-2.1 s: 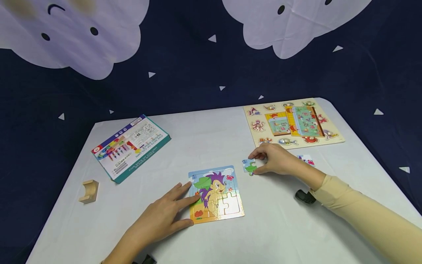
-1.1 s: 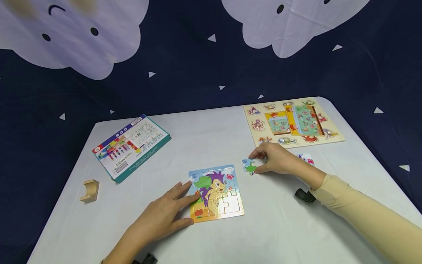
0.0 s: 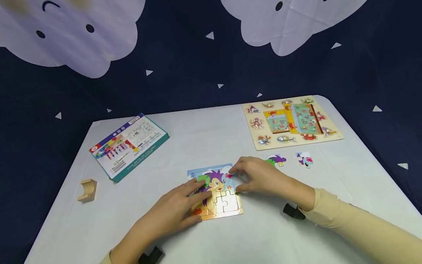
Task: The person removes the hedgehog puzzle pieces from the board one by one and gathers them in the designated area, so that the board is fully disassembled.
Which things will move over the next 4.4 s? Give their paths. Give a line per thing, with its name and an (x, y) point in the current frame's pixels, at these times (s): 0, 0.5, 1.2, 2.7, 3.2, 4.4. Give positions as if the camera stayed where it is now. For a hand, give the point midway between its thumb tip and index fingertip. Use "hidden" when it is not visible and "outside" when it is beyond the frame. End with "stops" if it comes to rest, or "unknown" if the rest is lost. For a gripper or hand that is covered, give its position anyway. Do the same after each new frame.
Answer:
left hand: (208, 207) (213, 211) (213, 211) (213, 210) (213, 210) (216, 213)
right hand: (234, 184) (229, 191) stops

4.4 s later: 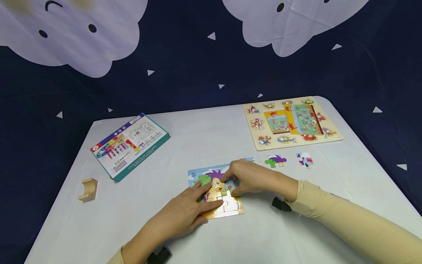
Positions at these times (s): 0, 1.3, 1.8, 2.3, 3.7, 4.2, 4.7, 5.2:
puzzle piece with hedgehog snout and red flower: (228, 187) (243, 182) (290, 173) (311, 178) (318, 186) (314, 184) (313, 181) (311, 179)
right hand: (228, 190) (246, 183) (292, 176) (312, 181) (320, 184) (317, 181) stops

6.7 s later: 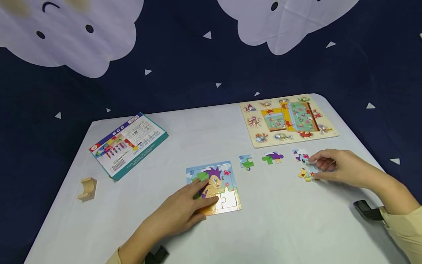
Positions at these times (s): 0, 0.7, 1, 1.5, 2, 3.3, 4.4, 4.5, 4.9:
left hand: (213, 209) (202, 211) stops
right hand: (313, 172) (252, 173) (228, 180) (216, 185) stops

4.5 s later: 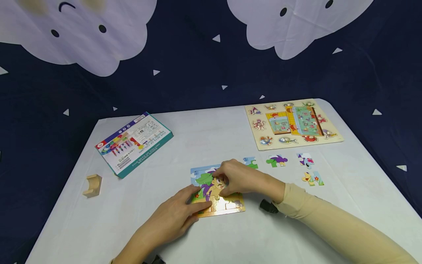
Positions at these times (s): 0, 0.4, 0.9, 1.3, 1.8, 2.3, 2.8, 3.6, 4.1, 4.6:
puzzle piece with hedgehog face and body: (218, 187) (217, 187) (217, 187) (217, 187) (221, 185) (238, 181) (254, 176) (283, 179) stops
right hand: (216, 187) (217, 187) (217, 187) (218, 187) (222, 183) (240, 179) (256, 175) (284, 178) stops

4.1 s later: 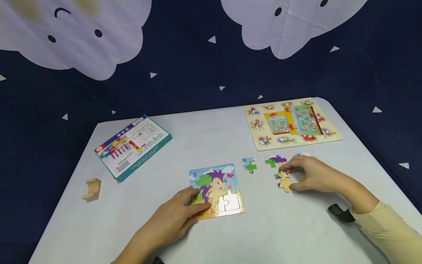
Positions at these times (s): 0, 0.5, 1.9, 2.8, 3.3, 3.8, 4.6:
left hand: (205, 213) (205, 214) (202, 213) (197, 218) stops
right hand: (285, 180) (286, 181) (249, 177) (216, 188) (210, 194) (207, 195) (206, 192)

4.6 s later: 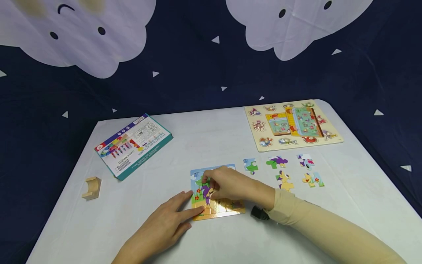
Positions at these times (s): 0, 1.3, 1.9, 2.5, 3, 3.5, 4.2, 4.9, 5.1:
puzzle piece with purple spines and red flowers: (204, 191) (209, 188) (228, 183) (248, 181) (254, 184) (256, 185) (255, 185) hidden hidden
right hand: (208, 192) (213, 187) (233, 181) (255, 181) (260, 185) (262, 184) (260, 182) (238, 198) (233, 199)

